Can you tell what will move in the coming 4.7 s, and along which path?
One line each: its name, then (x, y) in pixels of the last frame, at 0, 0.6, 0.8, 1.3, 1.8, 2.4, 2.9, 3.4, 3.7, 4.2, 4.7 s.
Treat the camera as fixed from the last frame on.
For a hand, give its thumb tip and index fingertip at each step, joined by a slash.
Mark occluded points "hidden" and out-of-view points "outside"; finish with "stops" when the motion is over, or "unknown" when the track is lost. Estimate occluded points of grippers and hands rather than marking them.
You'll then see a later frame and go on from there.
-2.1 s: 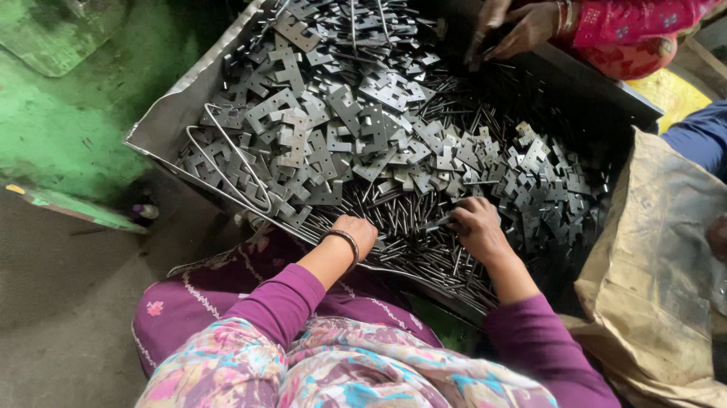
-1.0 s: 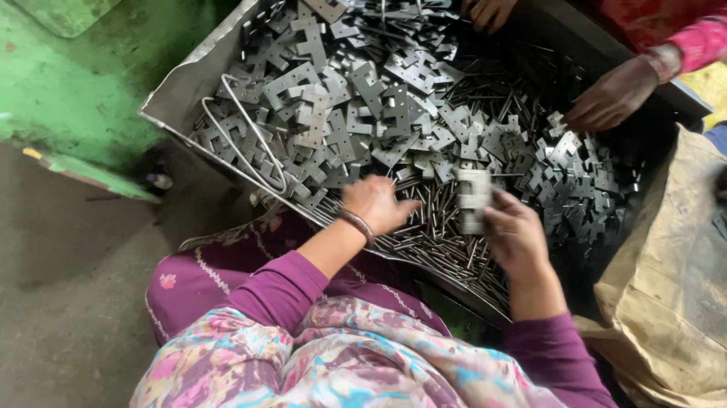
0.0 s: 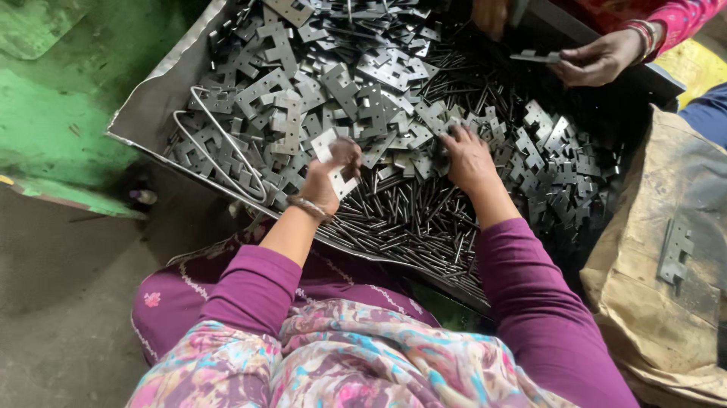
steel hinge leaf: (334, 162) (357, 177) (323, 173) (389, 198) (509, 226) (670, 264) (670, 264) hidden hidden hidden hidden
steel hinge leaf: hidden (488, 200) (461, 192) (404, 208) (524, 234) (686, 271) (686, 271) hidden hidden hidden hidden
steel hinge leaf: hidden hidden hidden hidden hidden (383, 177) (376, 187) (324, 159) (383, 191) (591, 192) (679, 268)
steel hinge leaf: hidden hidden hidden hidden hidden hidden hidden (510, 178) (433, 181) (608, 196) (696, 273)
steel hinge pin: hidden hidden hidden hidden hidden hidden hidden (362, 154) (385, 194) hidden hidden
left hand: (338, 140)/(356, 151) (354, 178)/(354, 175) (328, 153)/(335, 151) (404, 182)/(410, 199) (376, 171)/(382, 159) (357, 159)/(365, 157) (375, 197)/(361, 187) (338, 153)/(344, 154) (372, 166)/(393, 166) (401, 148)/(400, 119) (392, 172)/(390, 171)
right hand: (454, 165)/(441, 132) (493, 185)/(488, 168) (469, 198)/(476, 182) (408, 230)/(399, 204) (681, 247)/(700, 226) (487, 156)/(468, 125) (464, 168)/(460, 161) (519, 194)/(524, 175) (432, 203)/(432, 176) (597, 214)/(608, 196) (594, 211)/(614, 201)

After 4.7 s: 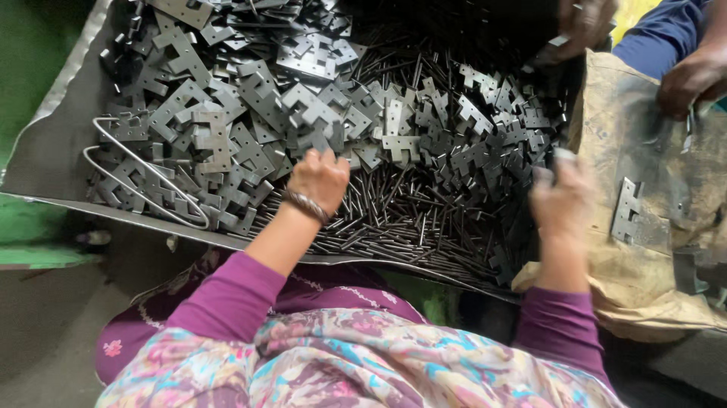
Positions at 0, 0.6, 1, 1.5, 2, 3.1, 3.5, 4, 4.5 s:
steel hinge leaf: (315, 120) (272, 164) (325, 187) (261, 188) (424, 173) (628, 208) (628, 208) hidden hidden
steel hinge leaf: hidden (390, 160) (426, 188) (400, 173) (439, 175) (646, 219) (646, 219) hidden hidden
steel hinge leaf: hidden hidden hidden hidden hidden hidden hidden (434, 169) (390, 185)
left hand: (334, 169)/(333, 168) (303, 162)/(309, 160) (317, 189)/(314, 188) (256, 157)/(270, 151) (357, 192)/(344, 172) (349, 219)/(344, 194) (300, 163)/(296, 136) (285, 181)/(284, 159) (301, 198)/(295, 184)
right hand: (541, 172)/(558, 158) (398, 170)/(390, 153) (438, 191)/(438, 176) (413, 191)/(409, 166) (447, 195)/(444, 170) (439, 164)/(466, 149) (446, 177)/(459, 149) (443, 165)/(443, 152) (403, 189)/(384, 179)

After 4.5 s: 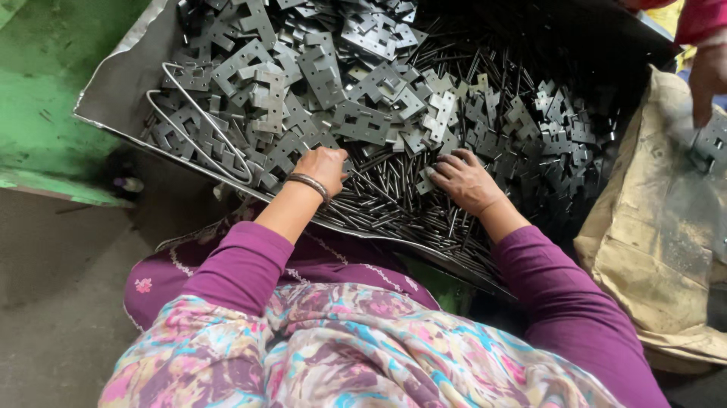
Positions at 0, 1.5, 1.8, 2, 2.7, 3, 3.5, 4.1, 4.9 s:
steel hinge leaf: (342, 168) (345, 160) (399, 190) (456, 187) (683, 221) (683, 221) hidden hidden hidden
steel hinge leaf: (434, 176) (461, 182) (413, 209) (472, 185) (697, 226) (697, 226) hidden hidden hidden
steel hinge leaf: hidden hidden hidden hidden hidden (330, 142) (392, 209) (355, 176) (554, 213)
steel hinge leaf: hidden hidden hidden hidden hidden hidden (447, 176) (507, 158) (640, 219)
left hand: (343, 176)/(339, 161) (369, 183)/(383, 123) (418, 183)/(424, 184) (424, 199)/(408, 171) (356, 157)/(359, 155) (348, 137)/(348, 116) (380, 203)/(381, 201) (362, 156)/(379, 149) (369, 146)/(369, 143)
right hand: (446, 182)/(427, 169) (449, 203)/(460, 177) (416, 221)/(424, 194) (481, 198)/(478, 175) (538, 176)/(547, 153) (446, 174)/(444, 131) (447, 189)/(442, 163) (508, 146)/(510, 132) (691, 237)/outside

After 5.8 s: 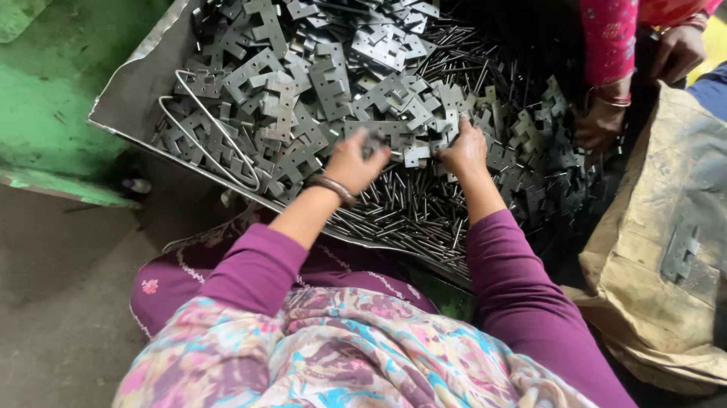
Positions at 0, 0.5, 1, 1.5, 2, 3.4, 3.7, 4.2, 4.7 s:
steel hinge leaf: (371, 144) (378, 195) (382, 207) (374, 182) (528, 177) (690, 252) stops
steel hinge leaf: (452, 125) (453, 172) (447, 183) (456, 178) (544, 180) (705, 258) stops
steel hinge leaf: hidden hidden hidden hidden hidden (403, 186) (412, 213) (391, 185) (622, 173)
steel hinge leaf: hidden hidden hidden hidden hidden (463, 167) (471, 175) (447, 176) (641, 175)
left hand: (390, 156)/(387, 140) (357, 190)/(367, 180) (367, 205)/(370, 201) (390, 183)/(396, 167) (421, 157)/(399, 131) (403, 192)/(401, 178) (410, 203)/(413, 204) (383, 158)/(405, 161) (389, 120)/(379, 87)
right hand: (437, 153)/(464, 117) (457, 186)/(459, 168) (446, 196)/(444, 183) (452, 192)/(460, 164) (543, 193)/(542, 171) (460, 161)/(464, 151) (485, 180)/(488, 169) (443, 191)/(452, 154) (624, 203)/(639, 177)

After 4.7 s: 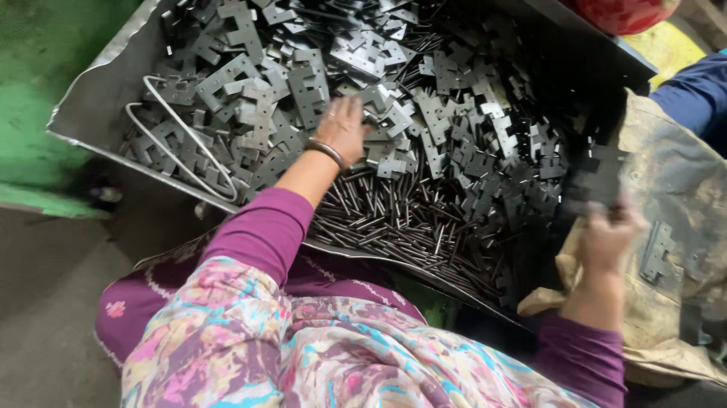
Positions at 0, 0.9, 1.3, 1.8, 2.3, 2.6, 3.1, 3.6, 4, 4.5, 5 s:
steel hinge leaf: (591, 179) (663, 261) (663, 261) (663, 261) (663, 261) (663, 261) hidden hidden hidden hidden hidden
steel hinge leaf: (608, 181) (676, 266) (676, 266) (676, 266) (676, 266) (676, 266) hidden hidden hidden hidden hidden
steel hinge leaf: hidden (348, 171) (365, 149) (391, 189) (397, 180) (465, 207) (551, 215) (644, 223) stops
steel hinge leaf: hidden hidden (454, 148) (491, 197) (412, 199) (478, 208) (565, 217) (660, 227) stops
steel hinge leaf: hidden hidden hidden hidden hidden hidden hidden (359, 192) (358, 160) (366, 223) (373, 190)
steel hinge leaf: hidden hidden hidden hidden hidden hidden hidden hidden (439, 149) (499, 183) (388, 196)
left hand: (368, 128)/(357, 96) (361, 180)/(362, 169) (374, 169)/(384, 147) (383, 192)/(393, 182) (410, 169)/(405, 177) (371, 183)/(377, 125) (372, 236)/(392, 229) (350, 178)/(355, 178) (359, 179)/(363, 149) (354, 220)/(358, 217) (360, 159)/(387, 169)
right hand: (593, 206)/(606, 181) (413, 142)/(439, 124) (451, 149)/(455, 140) (508, 176)/(510, 165) (419, 210)/(418, 177) (486, 218)/(481, 192) (672, 214)/(689, 193) (453, 174)/(455, 139) (443, 155)/(430, 138) (511, 187)/(514, 171) (394, 221)/(399, 192)

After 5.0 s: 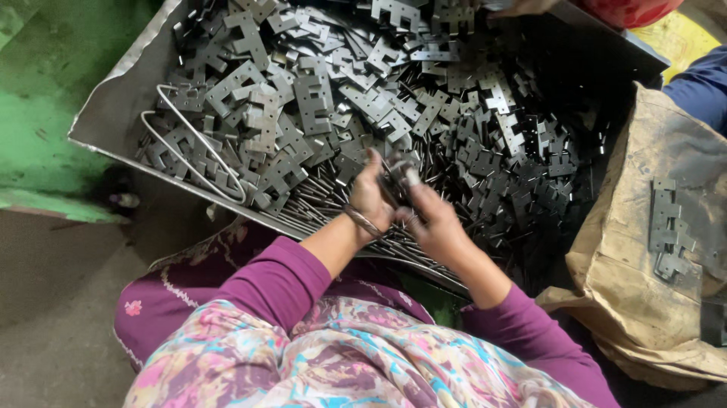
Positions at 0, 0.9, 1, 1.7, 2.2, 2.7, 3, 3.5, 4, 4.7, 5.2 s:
steel hinge leaf: hidden hidden hidden (347, 164) (359, 205) (294, 165) (345, 181) (474, 193) (673, 200) hidden hidden
steel hinge leaf: hidden hidden hidden hidden (422, 182) (467, 188) (379, 180) (488, 193) (684, 207) hidden hidden
steel hinge leaf: hidden hidden hidden hidden hidden hidden hidden hidden (357, 190) (299, 143) (364, 215)
steel hinge pin: hidden hidden hidden hidden hidden (315, 184) (355, 177) hidden hidden hidden hidden
left hand: (374, 151)/(402, 160) (384, 144)/(392, 142) (363, 134)/(370, 129) (353, 172)/(355, 160) (333, 218)/(340, 207) (306, 143)/(311, 143) (337, 157)/(363, 152) (354, 159)/(364, 136) (359, 211)/(363, 198) (311, 164)/(317, 123) (357, 207)/(356, 206)
right hand: (409, 212)/(413, 182) (671, 228)/(671, 214) (580, 193)/(577, 174) (375, 180)/(367, 150) (422, 198)/(422, 180) (467, 186)/(470, 168) (380, 202)/(379, 175) (491, 214)/(493, 184) (666, 232)/(672, 214) (437, 182)/(446, 150) (419, 160)/(422, 144)

